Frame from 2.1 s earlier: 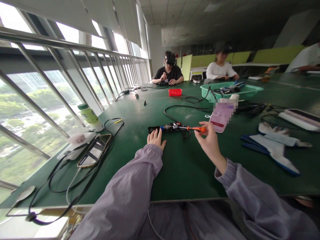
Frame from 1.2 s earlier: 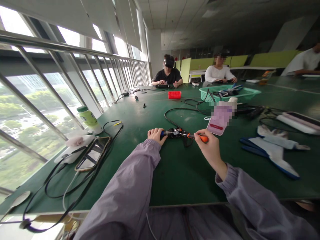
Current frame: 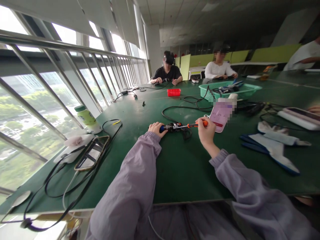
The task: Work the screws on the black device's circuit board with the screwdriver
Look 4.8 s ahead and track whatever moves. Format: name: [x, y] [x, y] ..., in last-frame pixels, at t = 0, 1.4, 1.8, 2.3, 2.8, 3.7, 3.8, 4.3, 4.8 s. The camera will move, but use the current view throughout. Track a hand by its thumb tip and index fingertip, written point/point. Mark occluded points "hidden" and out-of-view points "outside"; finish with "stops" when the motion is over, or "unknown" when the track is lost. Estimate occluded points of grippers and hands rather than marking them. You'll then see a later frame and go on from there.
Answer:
left hand: [167, 131]/[165, 126] [153, 125]/[153, 122] [147, 122]/[144, 121] [130, 121]/[137, 121] [127, 123]/[137, 120] [127, 126]/[135, 121] [128, 125]/[136, 121] stops
right hand: [200, 119]/[197, 123] [198, 122]/[200, 118] stops

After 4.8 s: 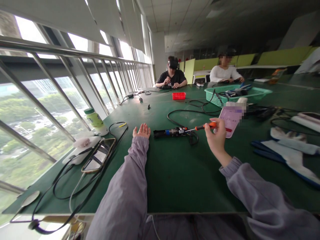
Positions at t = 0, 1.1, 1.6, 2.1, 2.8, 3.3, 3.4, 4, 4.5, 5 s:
left hand: [137, 127]/[142, 124] [173, 135]/[171, 130] [171, 136]/[170, 131] stops

